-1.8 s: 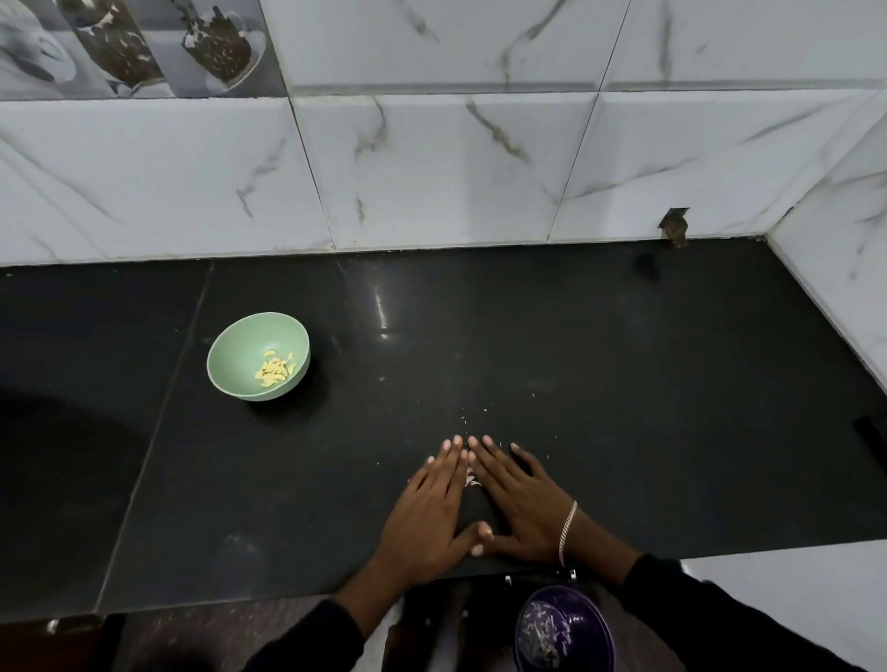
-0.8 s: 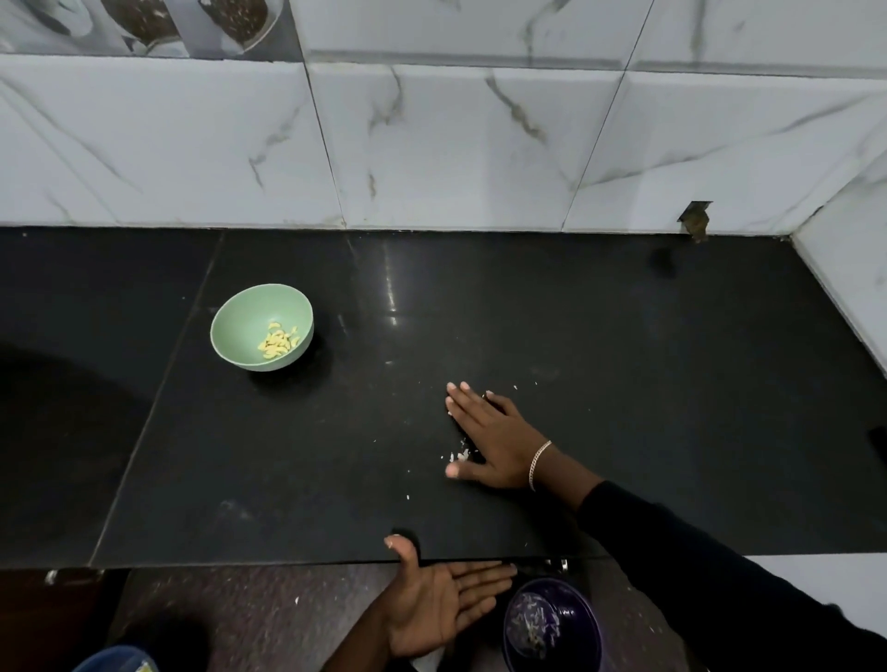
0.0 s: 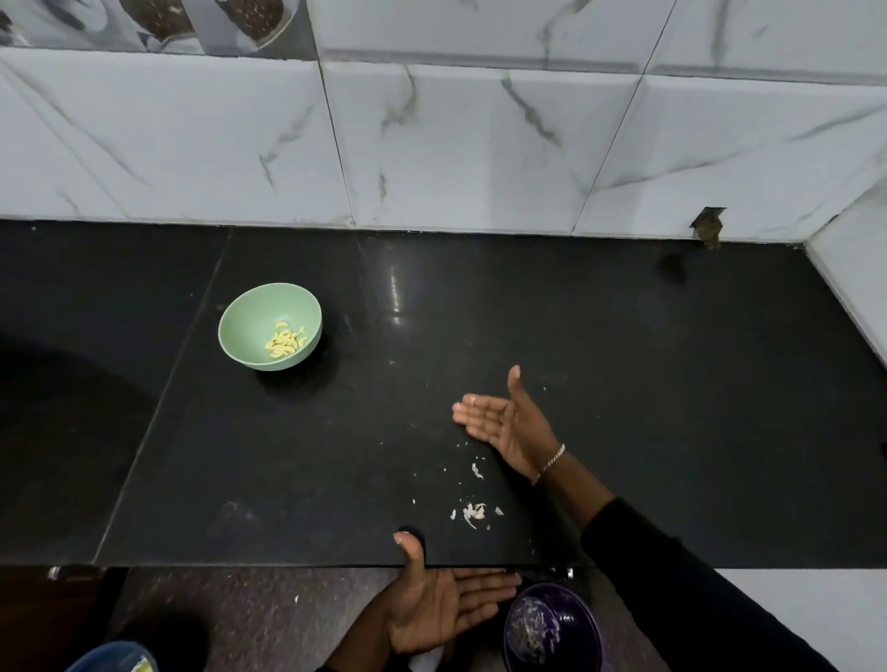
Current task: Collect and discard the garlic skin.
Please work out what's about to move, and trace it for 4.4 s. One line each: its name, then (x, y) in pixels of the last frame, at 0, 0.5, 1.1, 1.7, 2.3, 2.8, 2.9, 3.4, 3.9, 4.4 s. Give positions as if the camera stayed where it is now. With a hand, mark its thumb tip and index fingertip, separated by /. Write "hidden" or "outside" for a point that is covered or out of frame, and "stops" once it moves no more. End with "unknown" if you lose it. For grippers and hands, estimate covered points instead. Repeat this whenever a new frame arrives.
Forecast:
garlic skin scraps: (474, 513) (474, 513) (441, 595) (440, 595) (441, 591) (443, 587) (442, 587) (440, 589) (440, 593) (435, 596)
left hand: (418, 541)/(505, 563) (418, 534)/(508, 564) (419, 543)/(502, 567) (418, 536)/(489, 553) (410, 536)/(497, 555) (410, 536)/(508, 565) (410, 538)/(507, 565) (411, 537)/(507, 568) (414, 535)/(504, 562) (418, 528)/(500, 552)
right hand: (507, 373)/(464, 411) (520, 392)/(534, 361) (478, 626)/(451, 518) (463, 610)/(442, 512) (453, 512)/(445, 444) (495, 608)/(473, 503) (492, 575)/(475, 479) (500, 594)/(482, 498) (483, 648)/(473, 536) (457, 604)/(443, 522)

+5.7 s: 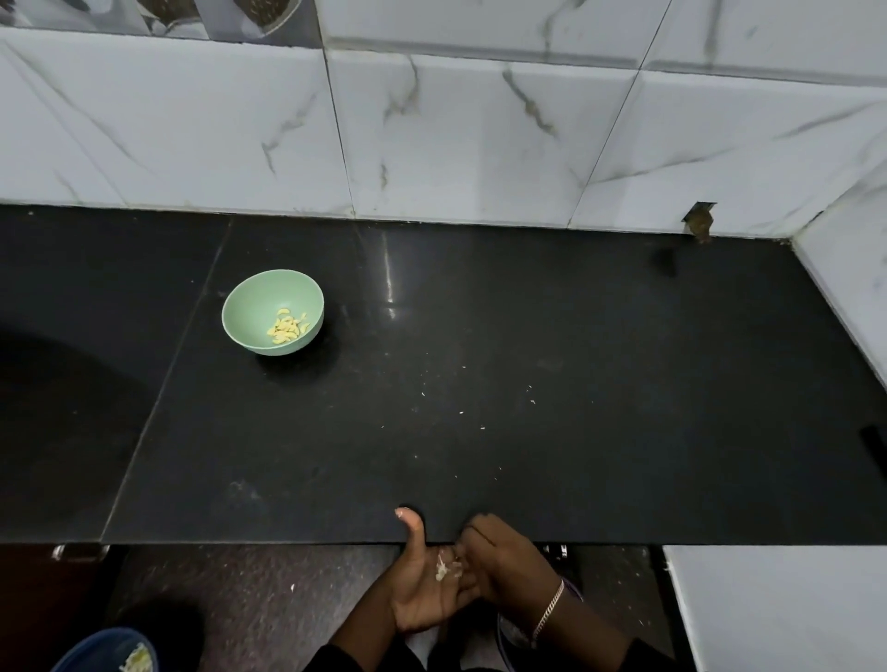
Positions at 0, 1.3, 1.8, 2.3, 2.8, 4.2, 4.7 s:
garlic skin scraps: (445, 568) (449, 567) (445, 567) (446, 566) (451, 565) (584, 623) (580, 623)
left hand: (413, 506)/(493, 537) (410, 501)/(503, 545) (414, 506)/(493, 544) (417, 507)/(488, 539) (434, 514)/(493, 538) (584, 570)/(590, 611) (579, 579)/(587, 624)
right hand: (461, 551)/(466, 552) (502, 442)/(526, 376) (454, 550)/(466, 466) (470, 573)/(478, 486) (525, 557)/(509, 549) (587, 628)/(581, 617) (570, 624)/(572, 630)

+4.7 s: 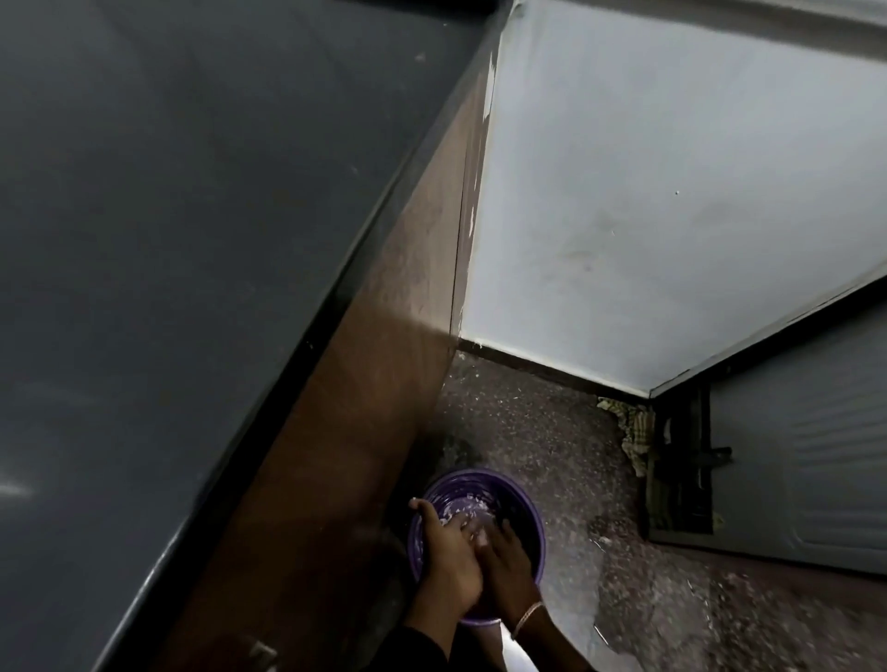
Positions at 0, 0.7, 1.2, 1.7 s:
left hand: (419, 497)/(477, 505) (490, 546)/(481, 533) (475, 527)/(496, 529) (477, 518)/(508, 526)
right hand: (464, 540)/(478, 527) (489, 542)/(478, 542) (481, 535)/(462, 526) (494, 545)/(488, 521)

